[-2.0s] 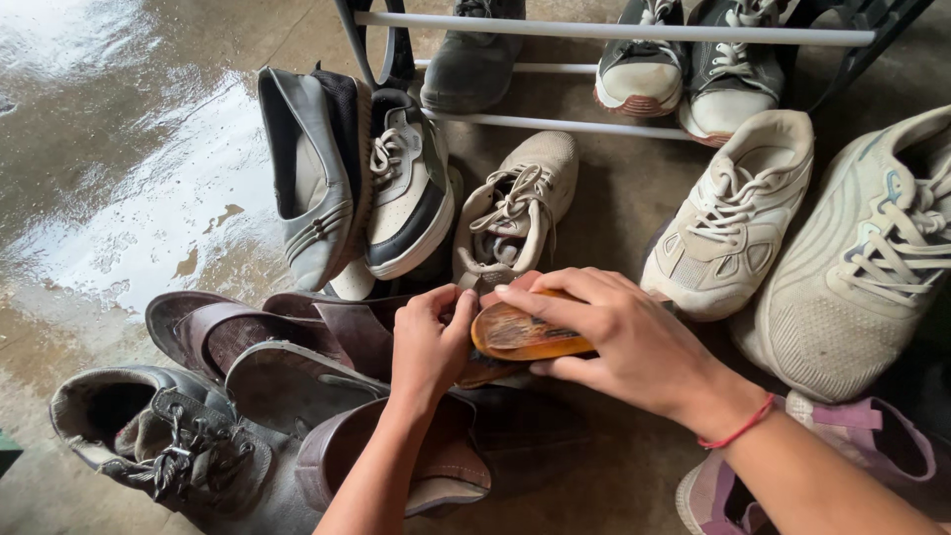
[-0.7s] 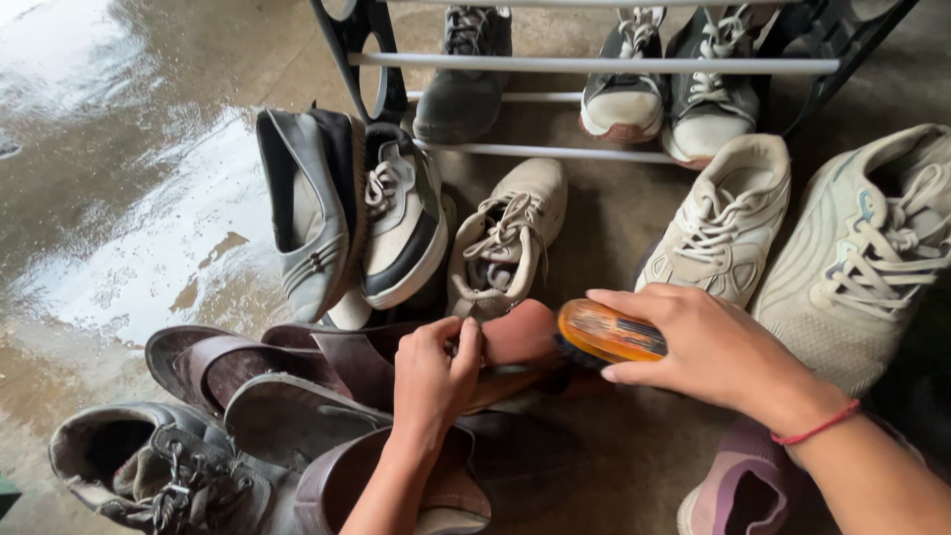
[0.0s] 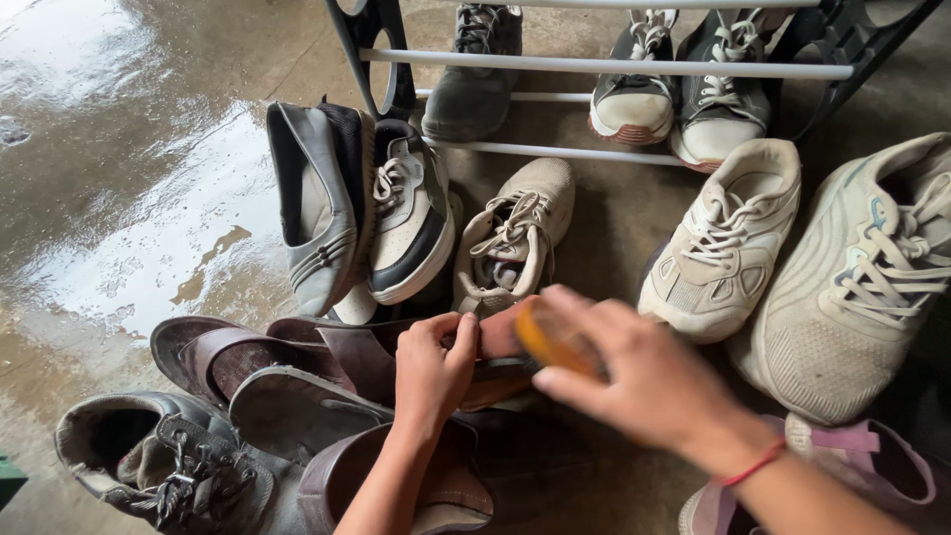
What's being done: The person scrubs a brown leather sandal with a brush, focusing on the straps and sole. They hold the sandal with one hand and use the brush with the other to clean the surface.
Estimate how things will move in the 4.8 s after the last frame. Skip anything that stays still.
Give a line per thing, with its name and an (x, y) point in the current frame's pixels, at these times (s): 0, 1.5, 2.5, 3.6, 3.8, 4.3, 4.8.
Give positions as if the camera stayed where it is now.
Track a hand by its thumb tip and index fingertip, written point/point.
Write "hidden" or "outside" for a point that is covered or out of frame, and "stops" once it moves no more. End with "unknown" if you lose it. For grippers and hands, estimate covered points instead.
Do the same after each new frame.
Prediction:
orange wooden shoe brush: (565, 342) (648, 334) (579, 356) (597, 360) (572, 341) (565, 330) (574, 334)
brown leather sandal with two buckles: (502, 351) (515, 415) (552, 414) (550, 393) stops
left hand: (473, 313)/(470, 326) (503, 367)/(505, 374) (533, 375)/(532, 384) (527, 357)/(517, 368) (529, 355)/(524, 357) (530, 359)/(524, 363) (525, 354)/(533, 358)
right hand: (541, 389)/(541, 289) (609, 302)/(624, 245) (570, 398)/(539, 304) (595, 390)/(570, 319) (566, 368)/(546, 292) (549, 355)/(544, 279) (562, 356)/(546, 283)

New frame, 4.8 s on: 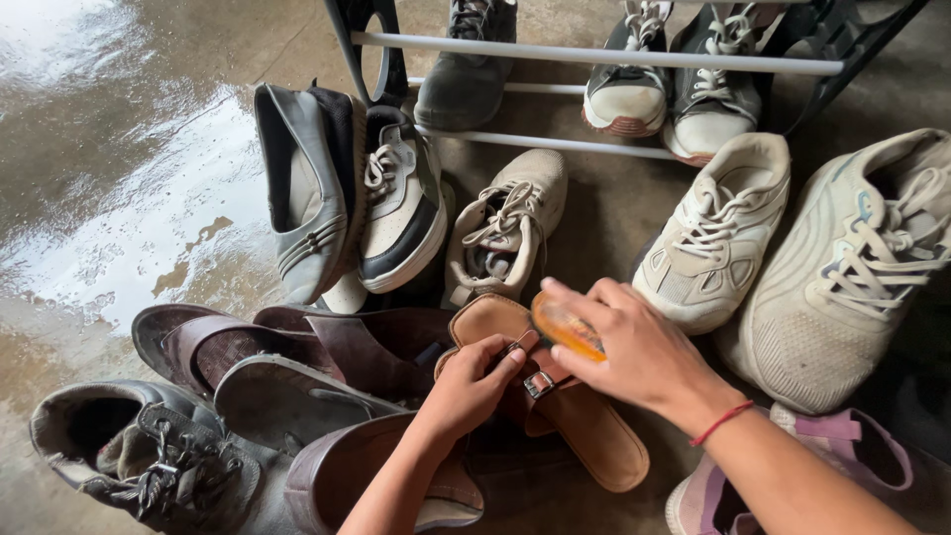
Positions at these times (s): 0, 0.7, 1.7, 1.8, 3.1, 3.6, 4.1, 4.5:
orange wooden shoe brush: (572, 330) (592, 350) (575, 322) (577, 323) (590, 312) (575, 319) (562, 338) (588, 323)
left hand: (522, 350)/(529, 354) (521, 349)/(530, 354) (520, 345)/(526, 348) (519, 344)/(526, 348) (520, 346)/(524, 349) (518, 340)/(518, 344) (519, 343)/(521, 342) (530, 377)/(537, 344)
right hand: (560, 352)/(544, 278) (557, 354)/(570, 288) (562, 347)/(560, 276) (561, 357)/(560, 282) (579, 337)/(584, 263) (565, 353)/(563, 276) (556, 373)/(545, 295) (574, 356)/(569, 276)

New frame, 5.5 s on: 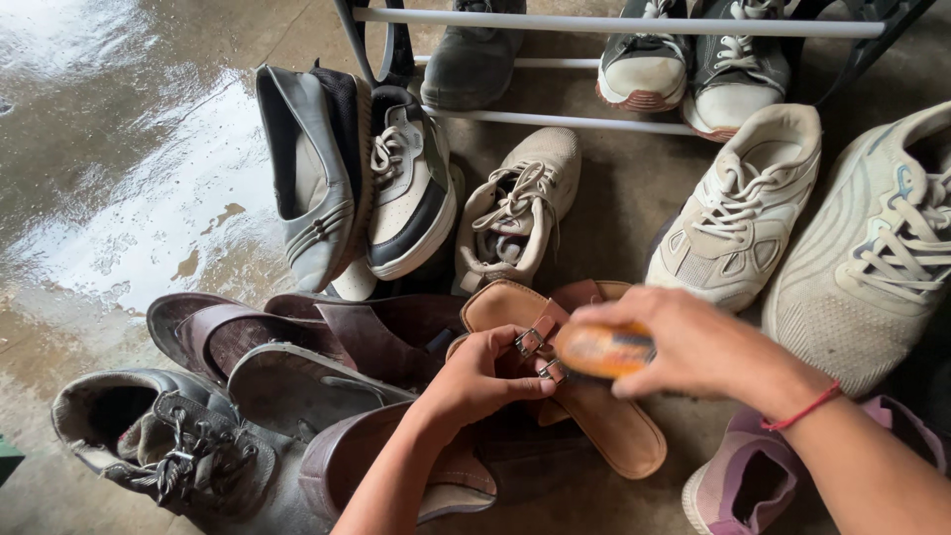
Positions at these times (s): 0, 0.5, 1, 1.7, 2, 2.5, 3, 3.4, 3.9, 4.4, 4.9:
orange wooden shoe brush: (609, 349) (623, 330) (608, 340) (607, 337) (575, 332) (595, 303) (588, 301) (589, 300) (592, 304) (596, 312) (621, 315)
left hand: (554, 388)/(551, 351) (549, 391)/(550, 353) (539, 384)/(546, 354) (541, 364)/(548, 348) (534, 360)/(548, 342) (535, 355)/(551, 341) (534, 354)/(550, 338) (535, 353)/(550, 335) (530, 345)/(540, 322) (532, 349)/(541, 331) (538, 348)/(549, 332)
right hand: (618, 395)/(572, 314) (628, 368)/(581, 285) (604, 383)/(565, 296) (601, 380)/(571, 291) (558, 373)/(558, 280) (578, 338)/(585, 259) (569, 336)/(579, 264) (573, 335)/(581, 256) (568, 329)/(593, 255) (563, 333)/(593, 280) (583, 312)/(616, 283)

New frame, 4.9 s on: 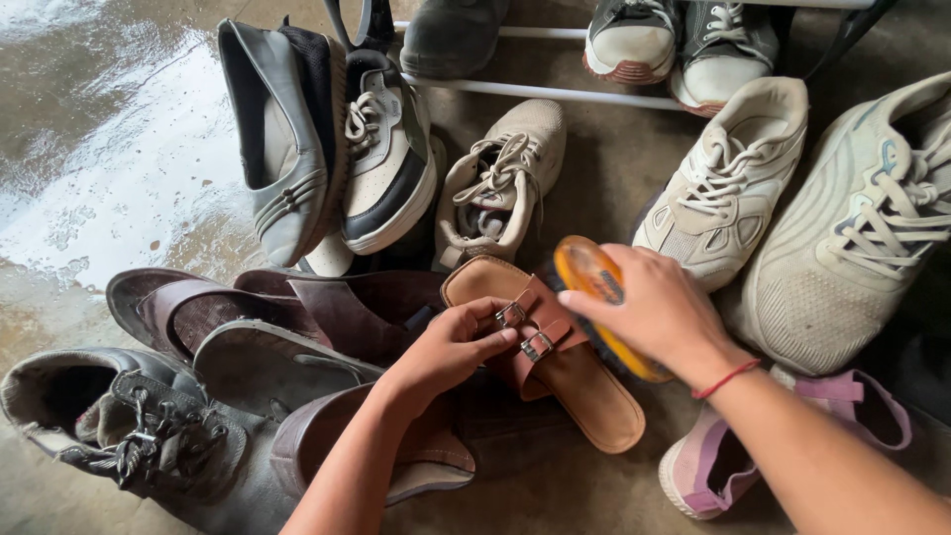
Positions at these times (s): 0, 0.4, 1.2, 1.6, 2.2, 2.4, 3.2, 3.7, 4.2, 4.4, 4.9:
orange wooden shoe brush: (602, 297) (582, 308) (596, 300) (591, 298) (567, 280) (538, 300) (602, 295) (598, 294) (592, 298) (538, 311) (555, 306)
right hand: (564, 294)/(598, 265) (560, 317)/(590, 272) (565, 296)/(598, 267) (560, 308)/(587, 245) (562, 307)/(576, 228) (539, 339)/(541, 256) (571, 297)/(597, 237) (569, 298)/(595, 233) (563, 298)/(588, 245) (516, 333)/(532, 254) (526, 299)/(560, 233)

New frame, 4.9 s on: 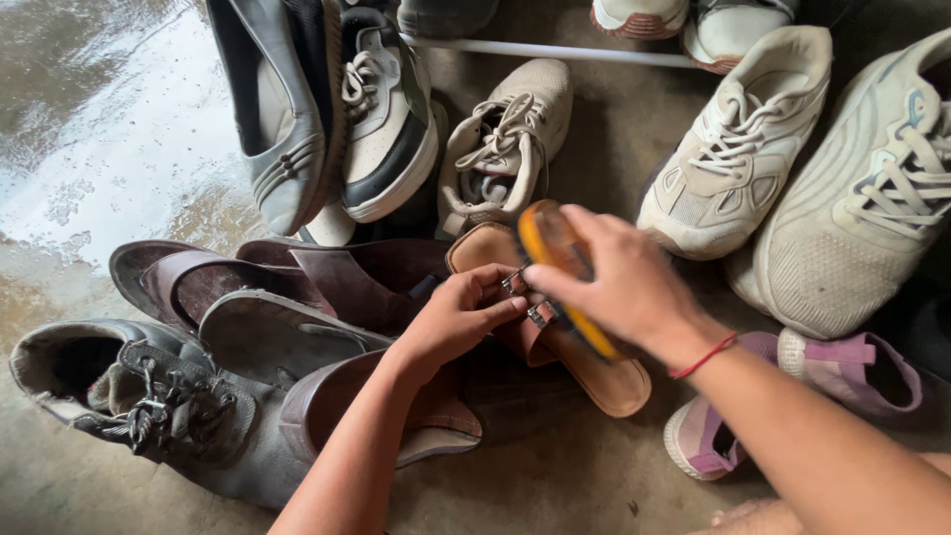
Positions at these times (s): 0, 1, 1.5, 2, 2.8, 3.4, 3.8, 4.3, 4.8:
orange wooden shoe brush: (565, 278) (605, 250) (569, 261) (682, 310) (682, 310) (682, 310) (645, 274) (692, 318) (569, 275)
brown leather sandal with two buckles: (545, 322) (551, 319) (549, 322) (574, 279) outside outside hidden hidden hidden
brown leather flat with bow: hidden hidden hidden (539, 333) (539, 333) (539, 333) (539, 333) (473, 355) (477, 327)
left hand: (523, 306)/(531, 285) (528, 312)/(535, 285) (525, 315)/(530, 290) (550, 261)/(557, 246) (679, 289)/(682, 215) (521, 327)/(514, 298) (560, 271)/(573, 275) (445, 258)/(536, 259) (495, 264)/(563, 293)
right hand: (533, 274)/(568, 205) (562, 260)/(593, 180) (545, 282)/(574, 204) (642, 279)/(676, 181) outside (668, 260)/(694, 189) (603, 309)/(642, 214) (616, 295)/(633, 237) (555, 295)/(582, 253)

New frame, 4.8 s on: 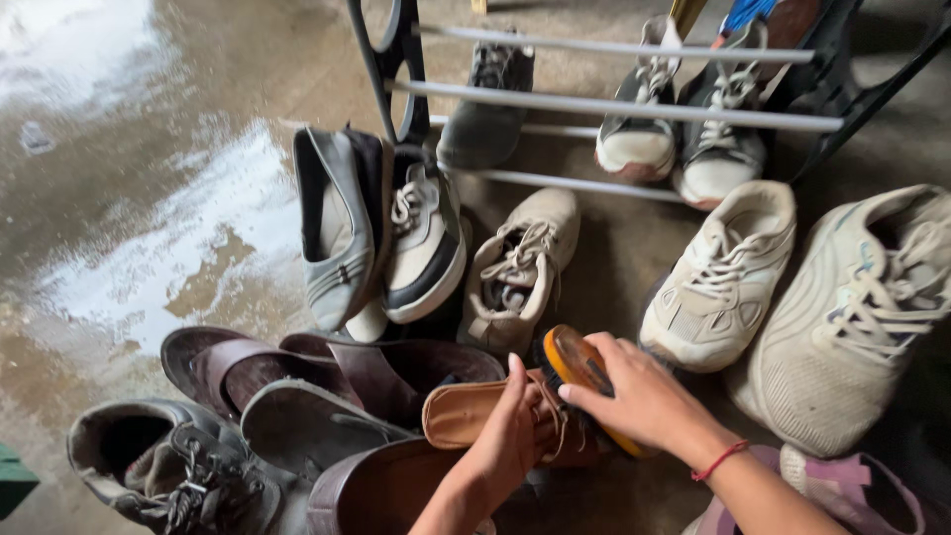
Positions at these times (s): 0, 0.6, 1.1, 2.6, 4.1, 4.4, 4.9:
orange wooden shoe brush: (590, 386) (592, 374) (594, 368) (634, 376) (601, 396) (626, 389) (594, 390)
brown leather flat with bow: (502, 418) (503, 404) (514, 404) (541, 392) (527, 403) (530, 401) (522, 399)
left hand: (515, 355)/(575, 384) (494, 355)/(574, 375) (480, 349)/(566, 360) (532, 421)/(558, 371) (436, 445)/(418, 359) (458, 426)/(457, 373) (453, 398)/(445, 338)
right hand: (569, 387)/(592, 348) (556, 381)/(577, 357) (552, 369)/(566, 339) (587, 361)/(612, 348) (579, 395)/(609, 359) (600, 390)/(636, 364) (574, 384)/(608, 365)

